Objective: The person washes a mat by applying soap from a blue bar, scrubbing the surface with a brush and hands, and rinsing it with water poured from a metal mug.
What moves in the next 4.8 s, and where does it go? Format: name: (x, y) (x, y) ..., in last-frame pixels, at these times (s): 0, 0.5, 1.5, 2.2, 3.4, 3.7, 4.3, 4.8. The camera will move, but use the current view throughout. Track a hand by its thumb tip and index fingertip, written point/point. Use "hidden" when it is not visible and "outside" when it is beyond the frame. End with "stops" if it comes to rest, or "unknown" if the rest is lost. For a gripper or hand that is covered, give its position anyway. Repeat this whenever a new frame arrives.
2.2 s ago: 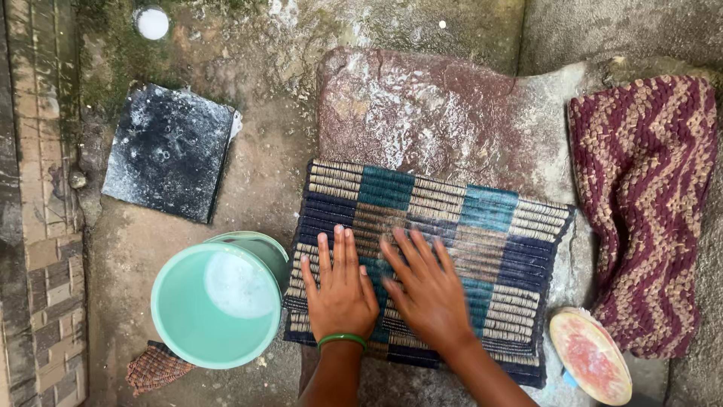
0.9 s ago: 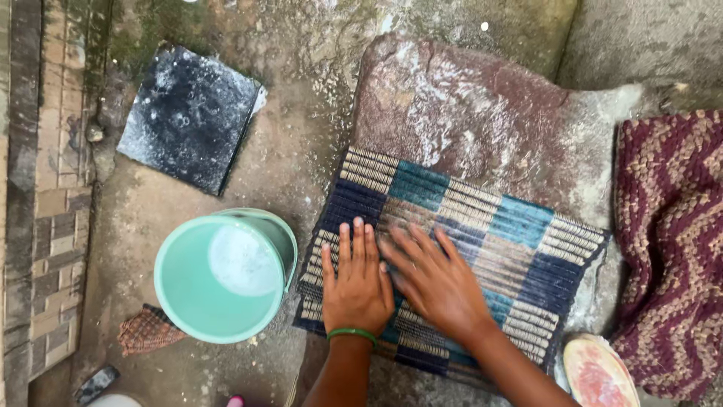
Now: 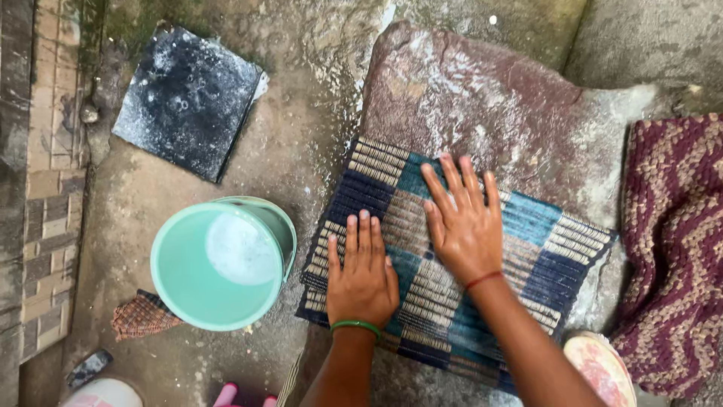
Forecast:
blue and beige checkered mat: (454, 269) (454, 269) (454, 269) (454, 269) (462, 261) (457, 266) (456, 261) (464, 256)
left hand: (385, 260)/(370, 218) (384, 259)/(369, 218) (386, 265)/(373, 222) (384, 260)/(379, 215) (333, 216)/(317, 208) stops
right hand: (426, 216)/(431, 176) (465, 248)/(496, 214) (411, 260)/(422, 223) (427, 197)/(439, 158) (490, 203)/(524, 175) (362, 177)/(396, 132) (382, 263)/(412, 227) (519, 193)/(537, 169)

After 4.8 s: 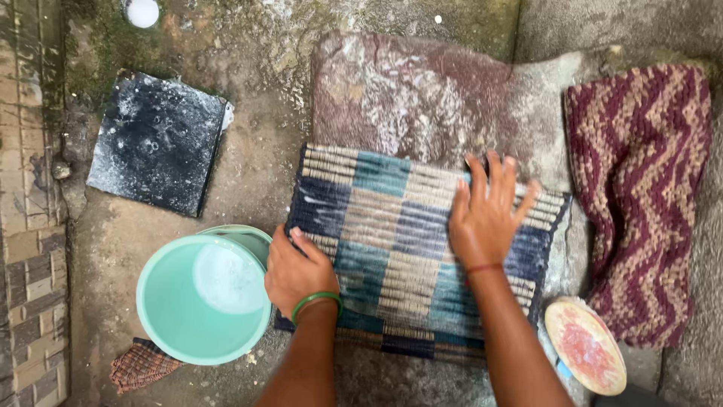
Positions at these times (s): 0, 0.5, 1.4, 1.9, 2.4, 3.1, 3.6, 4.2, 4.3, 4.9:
blue and beige checkered mat: (423, 253) (418, 261) (412, 307) (409, 347) (407, 346) (410, 336) (443, 345) (407, 311) (405, 315) (403, 318)
left hand: (295, 231)/(281, 228) (286, 216)/(273, 208) (383, 299)/(367, 254) (383, 322)/(374, 300) (378, 321)/(362, 313) (382, 295)/(363, 292) (403, 329)/(375, 314) (394, 265)/(375, 225) (392, 264)/(372, 229) (412, 283)/(373, 274)
right hand: (462, 185)/(475, 161) (449, 208)/(454, 189) (428, 307)/(450, 272) (416, 333)/(444, 304) (427, 326)/(440, 321) (430, 299)/(444, 293) (479, 338)/(500, 320) (417, 288)/(437, 255) (425, 287)/(434, 261) (421, 282)/(437, 261)

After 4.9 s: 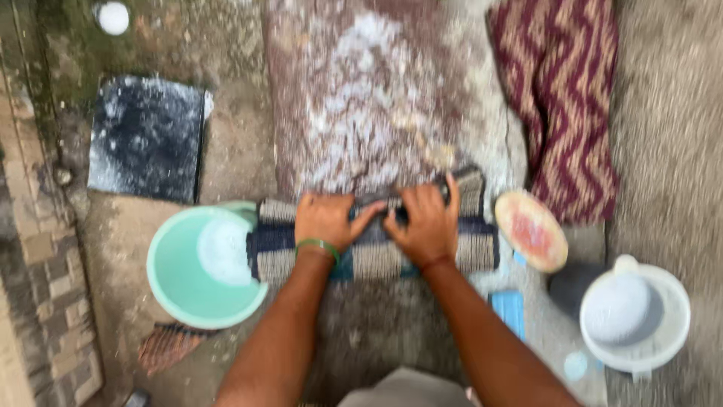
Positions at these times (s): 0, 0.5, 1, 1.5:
blue and beige checkered mat: (375, 235) (377, 264) (377, 251) (379, 237)
left hand: (381, 209)/(349, 211) (364, 268)/(350, 238) (357, 233)/(341, 226) (359, 217)/(344, 212)
right hand: (391, 213)/(403, 194) (388, 279)/(411, 235) (397, 227)/(409, 231) (396, 214)/(407, 215)

